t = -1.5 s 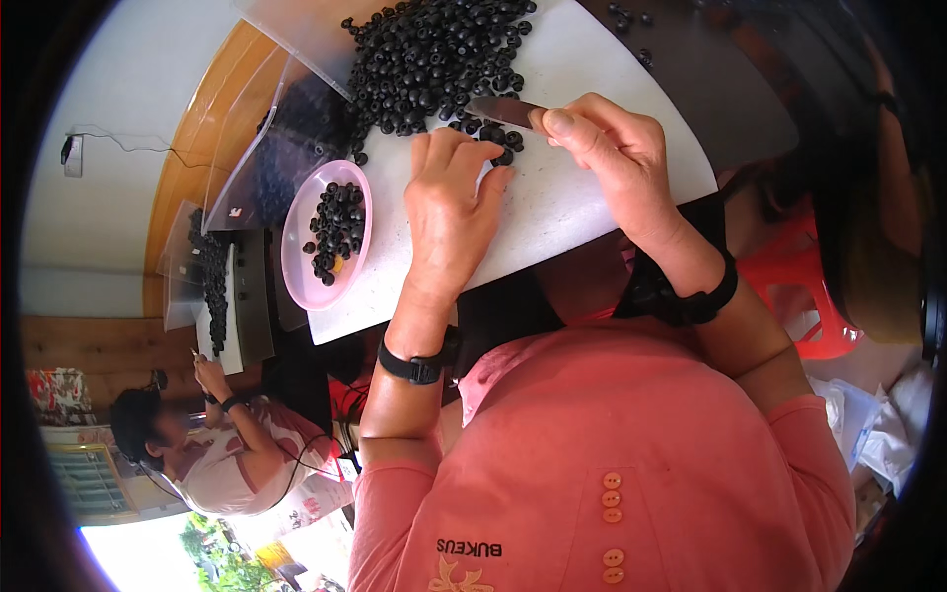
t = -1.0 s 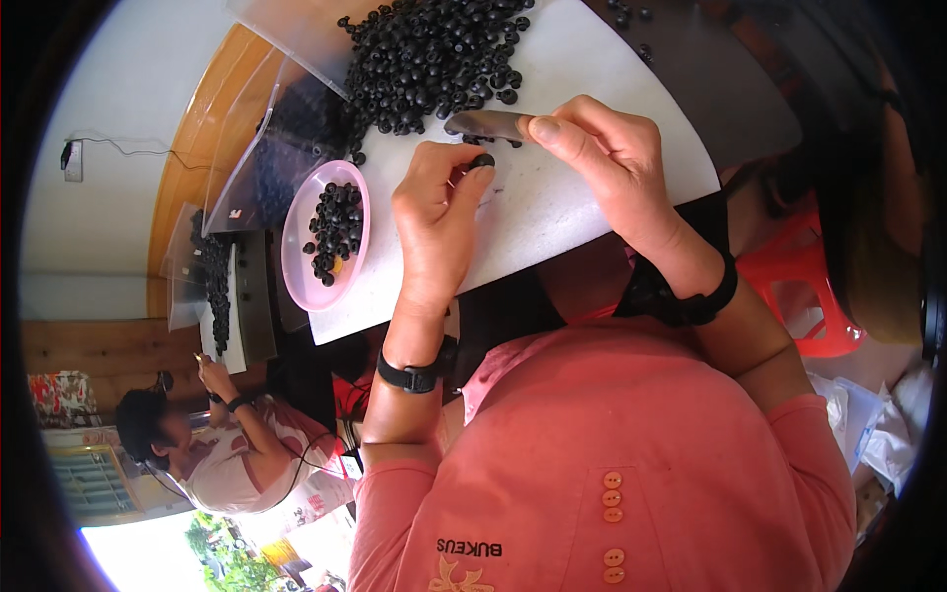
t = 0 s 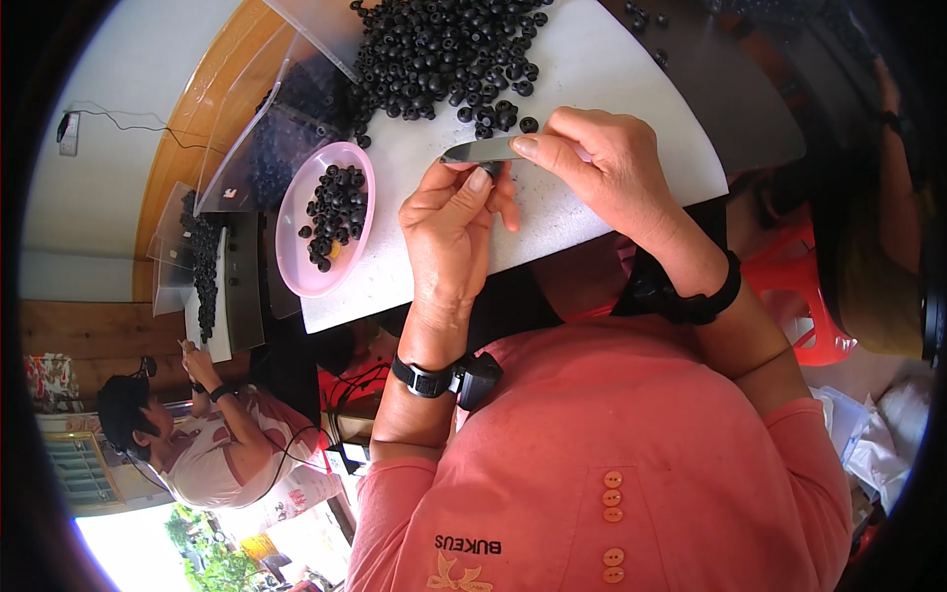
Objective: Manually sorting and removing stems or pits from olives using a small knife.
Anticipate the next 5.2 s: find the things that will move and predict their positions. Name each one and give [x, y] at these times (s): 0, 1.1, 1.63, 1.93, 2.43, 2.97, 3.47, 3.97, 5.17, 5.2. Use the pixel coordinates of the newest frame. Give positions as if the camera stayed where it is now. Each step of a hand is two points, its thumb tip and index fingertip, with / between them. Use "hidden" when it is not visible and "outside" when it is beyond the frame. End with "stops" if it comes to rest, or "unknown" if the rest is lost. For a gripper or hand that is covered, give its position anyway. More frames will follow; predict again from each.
small knife: [512, 148] [519, 140] [513, 151] [512, 165] [569, 93] [575, 96] [566, 97] [559, 101] [517, 146] [517, 147]
black olive-like piece: [490, 167] [488, 164] [487, 172] [481, 185] hidden hidden hidden hidden hidden hidden
black olive-like piece: [528, 126] [528, 126] [528, 126] [528, 126] [528, 126] [522, 142] [509, 181] [505, 180] [488, 168] [489, 169]
left hand: [479, 169]/[489, 152] [479, 164]/[489, 131] [474, 170]/[483, 135] [462, 178]/[473, 147] [368, 183]/[367, 155] [530, 170]/[511, 126] [467, 199]/[459, 169] [512, 185]/[503, 174] [480, 177]/[483, 160] [478, 174]/[483, 159]
right hand: [522, 143]/[570, 160] [523, 144]/[574, 163] [522, 145]/[567, 159] [523, 153]/[566, 165] [587, 101]/[570, 119] [592, 99]/[574, 116] [581, 99]/[568, 118] [574, 108]/[566, 125] [526, 144]/[576, 159] [525, 146]/[577, 160]

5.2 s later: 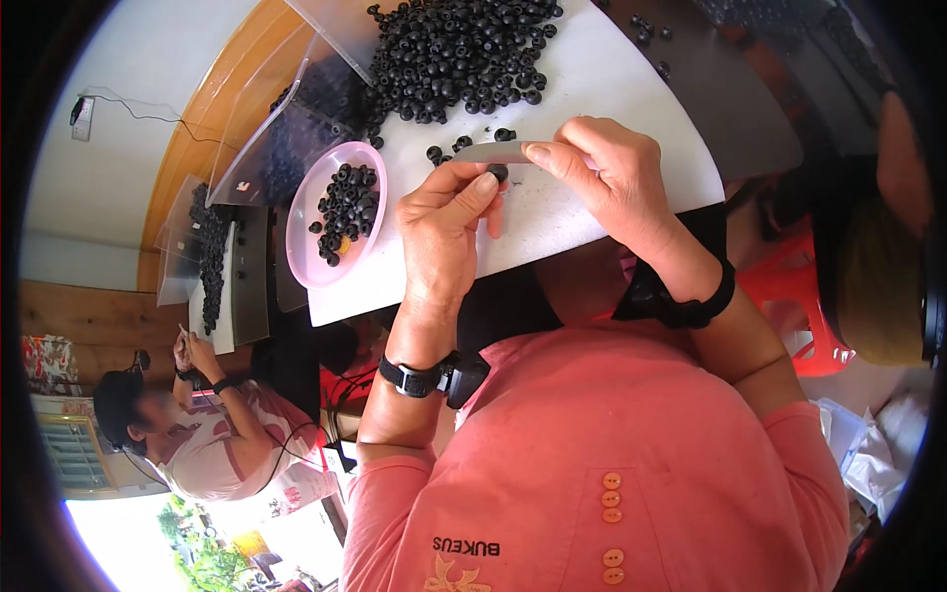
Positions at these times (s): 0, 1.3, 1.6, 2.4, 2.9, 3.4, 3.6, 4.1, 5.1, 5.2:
small knife: [524, 152] [518, 159] [529, 145] [522, 158] [555, 132] [546, 141] [545, 144] [543, 144] [520, 157] [520, 159]
black olive-like piece: hidden hidden hidden hidden [442, 182] [442, 182] [445, 179] [453, 190] [484, 178] [483, 180]
left hand: [486, 178]/[492, 163] [495, 177]/[501, 144] [487, 168]/[494, 134] [478, 175]/[488, 141] [335, 195]/[329, 172] [430, 196]/[437, 176] [441, 193]/[442, 175] [449, 205]/[447, 184] [473, 184]/[478, 169] [471, 184]/[478, 169]
right hand: [531, 152]/[581, 166] [524, 159]/[576, 172] [538, 145]/[574, 170] [528, 155]/[576, 171] [564, 129]/[572, 157] [555, 139]/[572, 161] [551, 139]/[571, 163] [551, 141]/[574, 164] [526, 155]/[576, 170] [525, 155]/[578, 171]

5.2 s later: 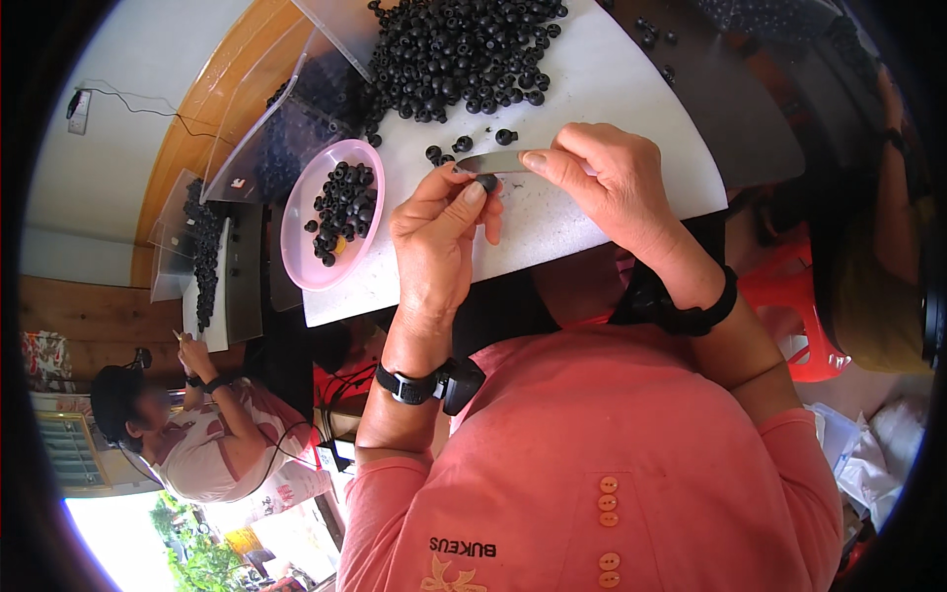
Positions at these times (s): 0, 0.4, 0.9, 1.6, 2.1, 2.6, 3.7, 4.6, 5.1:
small knife: [522, 161] [522, 161] [522, 164] [546, 143] [546, 145] [533, 144] [526, 151] [523, 156] [523, 166]
black olive-like piece: [481, 166] [481, 166] [481, 166] [481, 166] [475, 162] [478, 164] [489, 170] [486, 172] [485, 185]
left hand: [472, 185]/[480, 170] [473, 182]/[483, 161] [480, 182]/[487, 146] [314, 200]/[313, 178] [488, 168]/[462, 165] [477, 172]/[472, 168] [474, 175]/[478, 164] [473, 172]/[483, 147] [476, 175]/[486, 144]
right hand: [529, 157]/[581, 174] [529, 157]/[580, 175] [529, 163]/[583, 179] [555, 141]/[578, 168] [557, 144]/[579, 166] [541, 143]/[578, 166] [535, 149]/[578, 169] [531, 152]/[578, 171] [528, 158]/[582, 176]

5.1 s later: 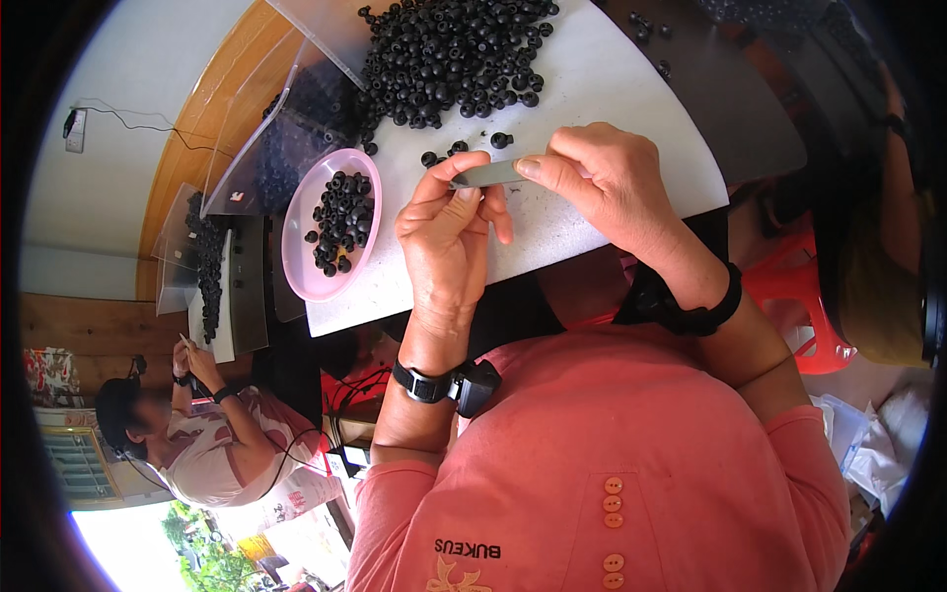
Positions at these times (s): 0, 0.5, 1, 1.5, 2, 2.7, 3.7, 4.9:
small knife: [518, 170] [521, 160] [520, 163] [523, 165] [548, 148] [532, 151] [518, 166] [516, 180]
black olive-like piece: [481, 191] [480, 182] [477, 184] [447, 186] hidden hidden hidden hidden
black olive-like piece: [442, 165] [442, 165] [442, 165] [442, 165] [442, 165] [462, 189] [495, 191] [492, 199]
left hand: [471, 182]/[481, 150] [470, 183]/[478, 145] [467, 182]/[478, 147] [439, 188]/[448, 156] [412, 189]/[411, 174] [458, 196]/[461, 182] [484, 191]/[494, 178] [483, 188]/[494, 155]
right hand: [522, 163]/[579, 178] [529, 156]/[574, 174] [527, 157]/[576, 174] [531, 160]/[576, 178] [557, 145]/[576, 171] [542, 151]/[573, 168] [525, 164]/[580, 177] [522, 175]/[576, 182]

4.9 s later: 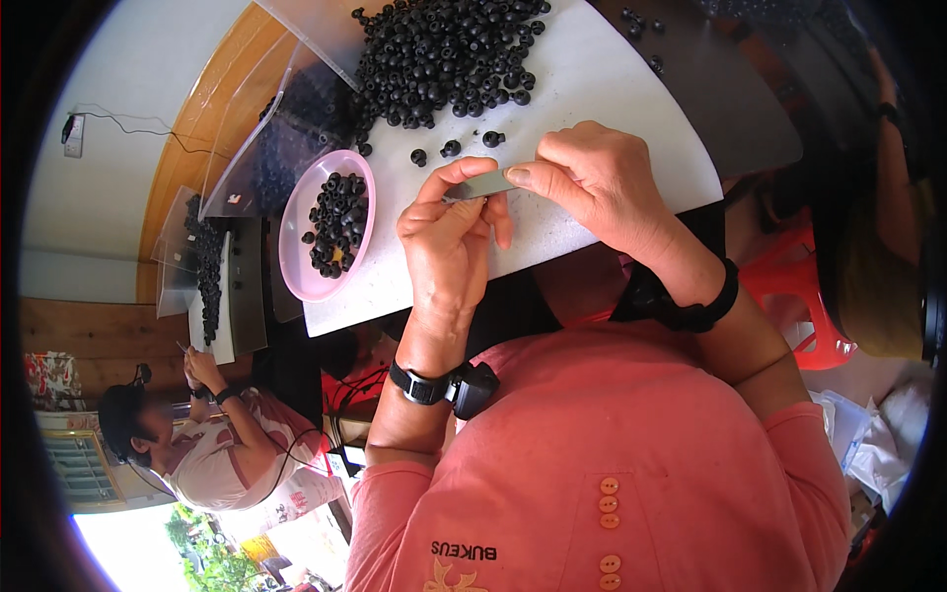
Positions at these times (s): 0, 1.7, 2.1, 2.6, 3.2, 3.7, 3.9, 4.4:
small knife: [507, 178] [547, 130] [545, 133] [538, 127] [507, 124] [508, 132] [508, 131] [505, 140]
black olive-like piece: [493, 139] [478, 138] [485, 150] [495, 138] [492, 140] [491, 150] [488, 151] [486, 157]
left hand: [475, 186]/[486, 153] [492, 141]/[478, 136] [480, 165]/[469, 146] [494, 146]/[491, 133] [479, 144]/[484, 133] [478, 151]/[487, 143] [473, 153]/[483, 145] [473, 157]/[486, 139]
right hand: [513, 172]/[569, 178] [562, 127]/[568, 155] [558, 130]/[573, 161] [551, 122]/[581, 150] [512, 120]/[544, 139] [511, 130]/[551, 148] [513, 130]/[552, 149] [508, 140]/[549, 151]

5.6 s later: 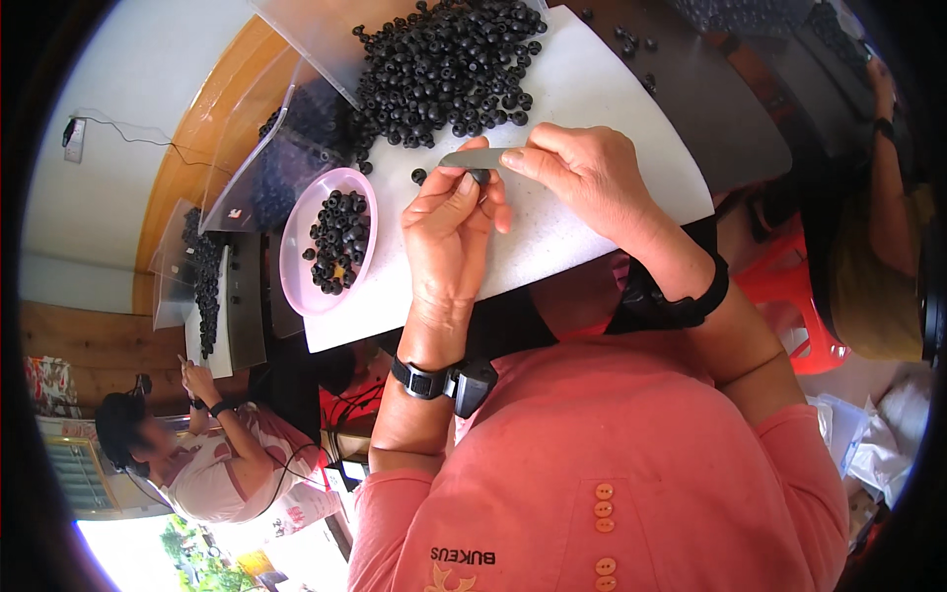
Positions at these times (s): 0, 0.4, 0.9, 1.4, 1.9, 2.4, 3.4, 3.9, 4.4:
small knife: [505, 157] [500, 173] [515, 139] [515, 139] [510, 151] [508, 154] [509, 155] [506, 160] [507, 163]
black olive-like piece: hidden hidden [451, 167] [454, 158] [482, 173] [487, 174] [488, 173] [476, 178] [474, 182]
left hand: [466, 173]/[480, 145] [469, 176]/[487, 149] [354, 211]/[351, 191] [449, 168]/[451, 149] [473, 174]/[480, 160] [473, 174]/[482, 166] [475, 172]/[492, 147] [464, 175]/[481, 148] [461, 178]/[478, 148]
right hand: [510, 156]/[548, 172] [505, 168]/[547, 178] [523, 143]/[545, 164] [524, 142]/[549, 162] [514, 151]/[551, 169] [513, 154]/[551, 169] [518, 154]/[556, 175] [515, 159]/[550, 169] [510, 163]/[553, 178]

